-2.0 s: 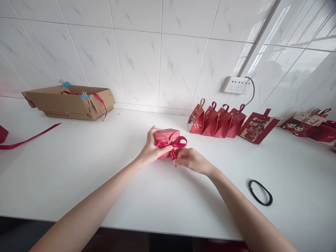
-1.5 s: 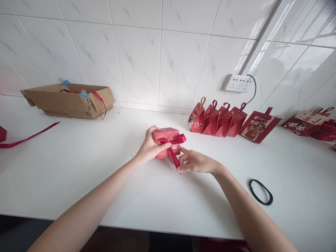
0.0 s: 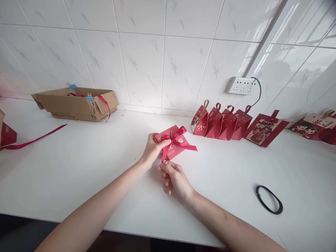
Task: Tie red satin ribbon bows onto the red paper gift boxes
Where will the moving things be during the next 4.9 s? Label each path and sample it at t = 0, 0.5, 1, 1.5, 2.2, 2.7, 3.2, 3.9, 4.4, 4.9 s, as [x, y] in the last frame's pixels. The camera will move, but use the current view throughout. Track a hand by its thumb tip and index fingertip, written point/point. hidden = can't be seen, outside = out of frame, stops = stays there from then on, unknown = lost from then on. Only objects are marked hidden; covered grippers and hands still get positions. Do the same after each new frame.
red paper gift box: [172, 143] [167, 142] [170, 149] [178, 155] [182, 147] [207, 137] [180, 160] [181, 167] [178, 170] [178, 170]
red satin ribbon: [174, 140] [168, 141] [171, 145] [179, 140] [163, 142] [183, 145] [184, 143] [183, 151] [179, 158] [179, 157]
right hand: [161, 167]/[161, 171] [159, 180]/[163, 182] [175, 158]/[186, 155] [185, 144]/[186, 145] [181, 148]/[187, 134] [216, 128]/[201, 127] [184, 149]/[185, 138] [187, 153]/[193, 158] [189, 153]/[199, 160] [189, 153]/[198, 162]

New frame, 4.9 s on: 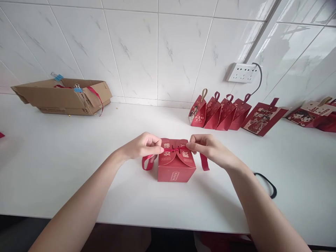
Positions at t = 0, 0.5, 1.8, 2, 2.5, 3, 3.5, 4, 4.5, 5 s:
red paper gift box: [175, 162] [175, 161] [180, 160] [180, 160] [183, 164] [183, 163] [182, 163] [184, 164] [178, 165] [179, 164]
red satin ribbon: [175, 149] [176, 150] [178, 138] [177, 139] [183, 143] [181, 144] [182, 147] [183, 149] stops
left hand: [166, 152]/[150, 154] [164, 151]/[151, 155] [178, 130]/[178, 135] [175, 137]/[175, 142] [183, 136]/[186, 144] [180, 137]/[183, 146] [172, 143]/[167, 156] [169, 147]/[165, 160] [170, 139]/[173, 140] [182, 144]/[169, 133]
right hand: [186, 144]/[195, 153] [194, 150]/[201, 156] [179, 141]/[175, 143] [181, 138]/[179, 140] [188, 137]/[183, 138] [184, 146]/[185, 149] [191, 146]/[193, 155] [198, 150]/[201, 159] [205, 143]/[200, 148] [200, 160]/[203, 164]

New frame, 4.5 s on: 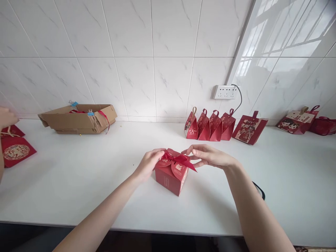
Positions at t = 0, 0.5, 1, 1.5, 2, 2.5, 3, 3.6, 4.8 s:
red paper gift box: [172, 173] [174, 173] [178, 179] [178, 178] [172, 164] [167, 154] stops
red satin ribbon: [175, 160] [178, 159] [181, 165] [182, 165] [171, 151] [166, 148] stops
left hand: [164, 151]/[168, 152] [175, 155]/[166, 146] [180, 163]/[172, 150] [180, 163]/[174, 153] [168, 151]/[161, 146] [162, 150]/[156, 146] [162, 149]/[160, 154] stops
right hand: [190, 152]/[189, 157] [189, 167]/[193, 171] [191, 150]/[189, 157] [194, 143]/[199, 154] [173, 148]/[179, 157] [174, 147]/[177, 150] [176, 149]/[183, 155] [175, 146]/[181, 155] [180, 145]/[185, 149]

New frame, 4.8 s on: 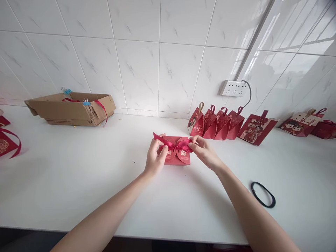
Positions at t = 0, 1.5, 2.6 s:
red paper gift box: [176, 151] [182, 188] [182, 170]
red satin ribbon: [174, 146] [187, 172] [187, 155]
left hand: [167, 145]/[165, 150] [176, 163]/[171, 162] [173, 171]/[171, 137]
right hand: [189, 143]/[194, 147] [186, 157]/[178, 159] [187, 146]/[182, 146]

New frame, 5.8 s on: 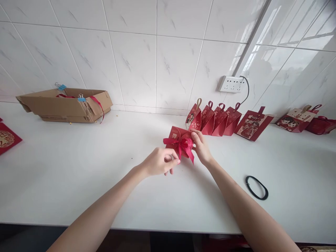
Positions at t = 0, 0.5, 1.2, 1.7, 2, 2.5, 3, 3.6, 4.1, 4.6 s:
red paper gift box: [180, 142] [174, 147] [170, 146] [169, 146] [169, 146] [169, 146] [170, 144] [170, 142] [171, 147] [171, 149]
red satin ribbon: [181, 144] [183, 150] [178, 149] [177, 150] [177, 149] [172, 146] [171, 145] [171, 142] stops
left hand: [178, 161]/[176, 165] [176, 151]/[165, 129] [174, 146]/[161, 132] [172, 146]/[160, 134] [172, 146]/[160, 134] [165, 142]/[156, 134] [165, 141]/[157, 142] [160, 135]/[155, 137] [164, 139]/[160, 134] [170, 145]/[167, 134]
right hand: [192, 132]/[189, 131] [185, 136]/[181, 131] [181, 143]/[185, 149] [182, 145]/[186, 149] [182, 143]/[187, 149] [185, 138]/[187, 143] [184, 135]/[186, 143] [185, 138]/[188, 137] [184, 137]/[187, 138] [177, 156]/[180, 129]

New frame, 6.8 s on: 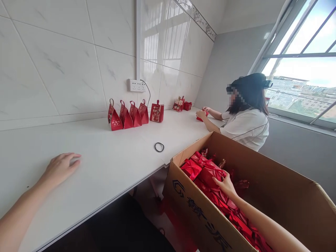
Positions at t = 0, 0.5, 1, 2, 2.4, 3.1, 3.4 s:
red satin ribbon: outside outside outside outside outside outside [53, 159]
left hand: [75, 161]/[78, 158] [78, 165]/[84, 160] [87, 167]/[93, 161] outside unknown

